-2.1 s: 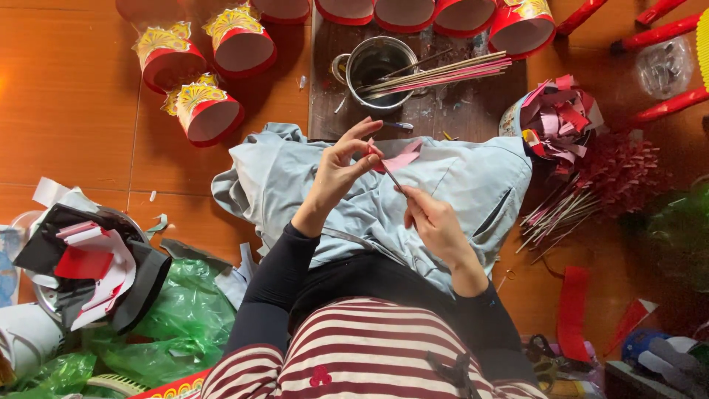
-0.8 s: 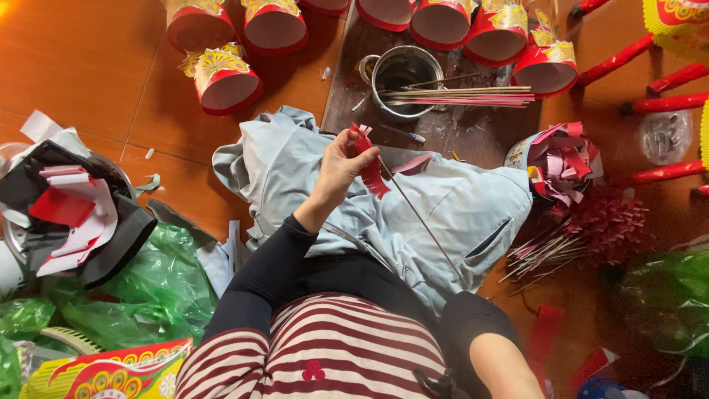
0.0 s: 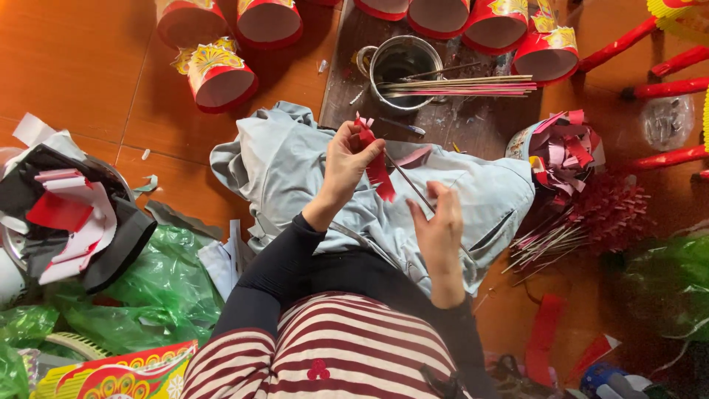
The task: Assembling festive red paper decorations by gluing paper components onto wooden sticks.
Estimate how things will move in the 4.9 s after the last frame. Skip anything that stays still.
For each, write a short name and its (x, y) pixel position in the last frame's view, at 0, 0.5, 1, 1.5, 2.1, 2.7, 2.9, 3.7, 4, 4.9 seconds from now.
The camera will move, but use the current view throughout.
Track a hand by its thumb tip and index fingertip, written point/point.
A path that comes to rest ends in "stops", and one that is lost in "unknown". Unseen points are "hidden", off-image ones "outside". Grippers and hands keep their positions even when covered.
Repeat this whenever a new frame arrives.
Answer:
thin wooden stick: (412, 186) (403, 187) (400, 188) (389, 179) (377, 152) (375, 147) (377, 147) (382, 153) (381, 152) (410, 198)
red fringed paper strip: (374, 160) (379, 153) (384, 150) (374, 137) (359, 115) (348, 111) (347, 112) (346, 117) (344, 115) (369, 143)
pale wooden stick: hidden hidden hidden hidden hidden (468, 98) (467, 98) (467, 171) (452, 170) (460, 238)
left hand: (382, 143)/(372, 135) (390, 160)/(385, 155) (394, 168)/(390, 163) (385, 162)/(385, 159) (359, 130)/(364, 131) (359, 125)/(357, 128) (359, 126)/(357, 129) (360, 129)/(359, 128) (357, 129)/(355, 127) (386, 168)/(384, 162)
right hand: (413, 202)/(428, 188) (410, 200)/(411, 193) (400, 195)/(397, 196) (390, 182)/(392, 184) (379, 156)/(383, 159) (423, 110)/(419, 107) (419, 108)/(418, 108) (425, 145)/(422, 138) (430, 151)/(426, 142) (425, 222)/(430, 217)

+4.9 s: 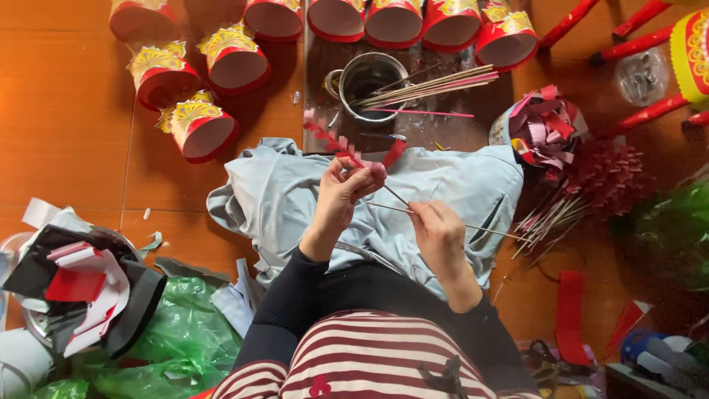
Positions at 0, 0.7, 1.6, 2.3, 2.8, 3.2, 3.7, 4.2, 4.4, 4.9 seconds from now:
thin wooden stick: (391, 192) (419, 200) hidden hidden hidden hidden hidden hidden hidden hidden
red fringed paper strip: (342, 147) (383, 153) hidden hidden hidden hidden hidden hidden hidden hidden
pale wooden stick: (445, 221) (470, 245) (608, 250) (443, 216) (426, 208) (444, 214) (444, 212) (413, 204) (410, 197) (399, 189)
red and pink fringed paper strip: (394, 152) (394, 152) (394, 152) (396, 205) (391, 179) (385, 178) (397, 166) (380, 169) (367, 152) (370, 161)
left hand: (363, 167)/(361, 163) (404, 183)/(396, 155) (368, 169)/(367, 164) (400, 209)/(401, 200) (370, 166)/(372, 162) (373, 166)/(367, 159) (377, 168)/(380, 160) (366, 155)/(369, 156) (370, 158)/(368, 149) (380, 168)/(380, 165)
right hand: (410, 212)/(413, 206) (441, 233)/(438, 218) (611, 230)/(614, 224) (415, 202)/(412, 179) (398, 192)/(399, 175) (411, 194)/(406, 178) (411, 196)/(407, 179) (395, 196)/(394, 179) (401, 190)/(407, 188) (399, 190)/(401, 184)

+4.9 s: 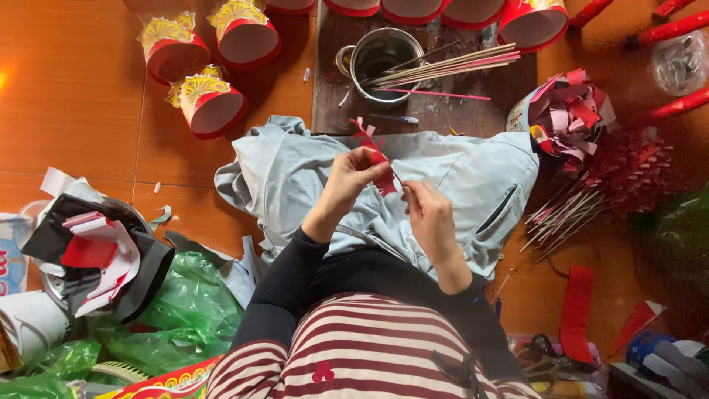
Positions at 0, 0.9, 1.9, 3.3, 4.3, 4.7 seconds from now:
pale wooden stick: (403, 188) (394, 179) (360, 164) (358, 157) (354, 150) (361, 152)
red and pink fringed paper strip: (374, 157) (367, 133) (333, 123) (330, 123) (329, 122) (325, 118)
pink stick: (434, 93) (434, 93) (436, 121) (407, 175) (431, 134) (421, 118)
left hand: (385, 166)/(385, 162) (388, 162)/(387, 158) (343, 137)/(346, 136) (339, 136)/(340, 136) (341, 135)/(340, 136) (346, 137)/(342, 135)
right hand: (403, 190)/(405, 183) (396, 185)/(397, 185) (447, 129)/(442, 127) (400, 171)/(394, 160) (401, 121)/(399, 106) (378, 169)/(379, 167)

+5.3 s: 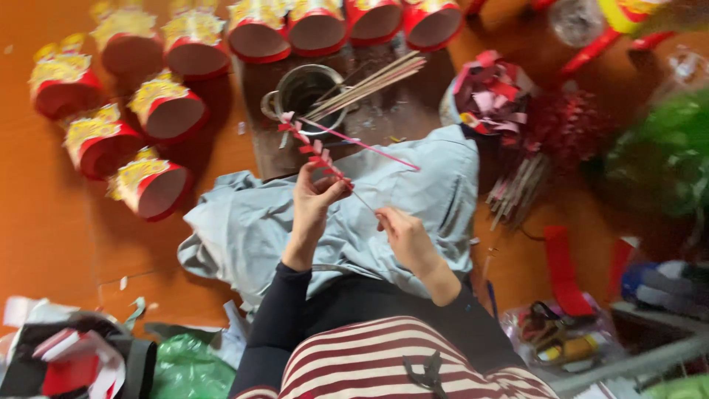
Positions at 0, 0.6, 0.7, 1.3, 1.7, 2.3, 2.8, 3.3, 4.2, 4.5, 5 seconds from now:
pale wooden stick: (357, 196) (375, 192) (376, 193) (539, 155) hidden hidden hidden hidden hidden hidden hidden
red and pink fringed paper strip: (314, 152) (333, 145) (336, 145) (568, 108) hidden hidden hidden hidden hidden hidden hidden
red fringed paper strip: hidden hidden hidden hidden hidden hidden (499, 84) (377, 161) (322, 196) (322, 200) (308, 185)
pink fringed paper strip: hidden hidden hidden hidden hidden hidden (497, 75) (383, 114) (319, 195) (330, 192) (307, 223)
left hand: (341, 182)/(327, 164) (365, 181)/(335, 146) (370, 179)/(340, 143) (321, 178)/(324, 175) (317, 176)/(320, 174) (318, 179)/(321, 177) (316, 180)/(320, 179) (330, 167)/(344, 175) (330, 201)/(323, 185) (314, 193)/(316, 190) (309, 195)/(312, 190)
right hand: (380, 217)/(378, 213) (403, 224)/(404, 219) (402, 227)/(402, 223) (522, 172)/(535, 161) (484, 76)/(502, 67) (478, 85)/(497, 76) (489, 81)/(496, 75) (373, 161)/(372, 146) (336, 206)/(335, 199) (345, 198)/(345, 197) (318, 190)/(315, 188)

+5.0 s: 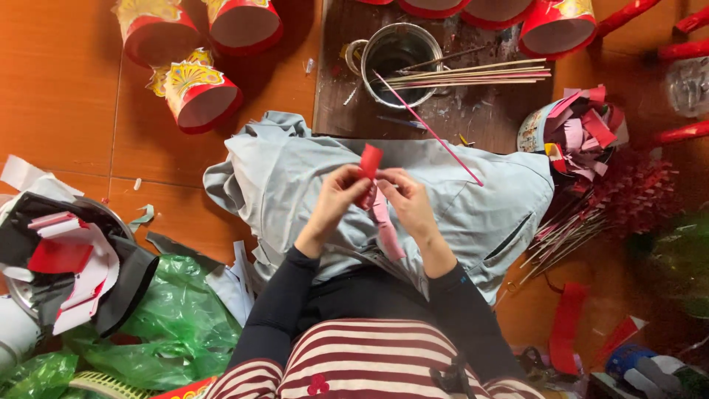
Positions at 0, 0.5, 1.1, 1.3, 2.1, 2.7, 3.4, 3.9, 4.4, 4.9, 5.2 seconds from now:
pink stick: (429, 129) (425, 142) (414, 181) (408, 195) (409, 201) (410, 197) (400, 193) (398, 182) (387, 177) (375, 160) (383, 168)
red fringed paper strip: (368, 172) (349, 177) (357, 155) (378, 156) (374, 161) (365, 155) (371, 149) (370, 141) (358, 132) (339, 122) (350, 128)
left hand: (364, 181)/(367, 176) (340, 170)/(340, 165) (349, 148)/(350, 144) (353, 148)/(353, 146) (356, 154)/(360, 151) (364, 148)/(363, 143) (383, 166)/(381, 162) (385, 166)/(382, 159) (380, 160)/(381, 157) (348, 135)/(353, 134) (356, 138)/(362, 138)
right hand: (380, 183)/(376, 178) (395, 143)/(398, 136) (420, 196)/(413, 182) (410, 206)/(406, 193) (411, 213)/(408, 201) (406, 210)/(412, 196) (402, 199)/(398, 196) (401, 194)/(409, 191) (391, 191)/(397, 188) (376, 153)/(379, 145) (424, 84)/(427, 79)

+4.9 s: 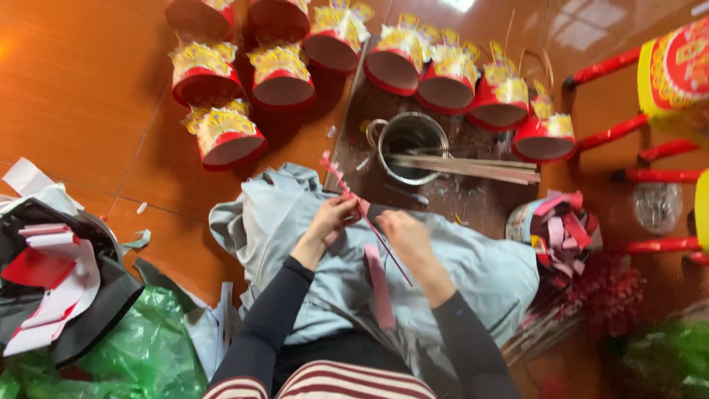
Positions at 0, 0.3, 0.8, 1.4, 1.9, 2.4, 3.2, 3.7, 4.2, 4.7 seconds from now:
pink stick: (372, 227) (378, 236) (374, 223) (374, 234) (382, 244) (394, 251) (391, 251) (492, 259) (546, 320) hidden
red fringed paper strip: (346, 186) (354, 194) (356, 191) (342, 182) (347, 192) (364, 188) (360, 170) (495, 188) (591, 290) hidden
thin wooden stick: hidden (460, 173) (456, 174) (425, 281) (431, 312) (435, 315) (441, 322) (500, 345) (492, 359) (498, 337)
left hand: (355, 200)/(359, 200) (361, 204)/(366, 205) (362, 202)/(367, 203) (356, 204)/(359, 205) (364, 219)/(365, 221) (388, 240)/(387, 222) (393, 235)/(386, 211) (395, 228)/(391, 199) (343, 230)/(345, 224) (338, 231)/(340, 227)
right hand: (379, 222)/(383, 215) (426, 172)/(430, 169) (429, 169)/(427, 167) (412, 264)/(411, 255) (422, 285)/(422, 277) (417, 301)/(419, 296) (416, 311)/(429, 303) (491, 321)/(491, 312) (515, 359)/(514, 354) (483, 354)/(481, 345)

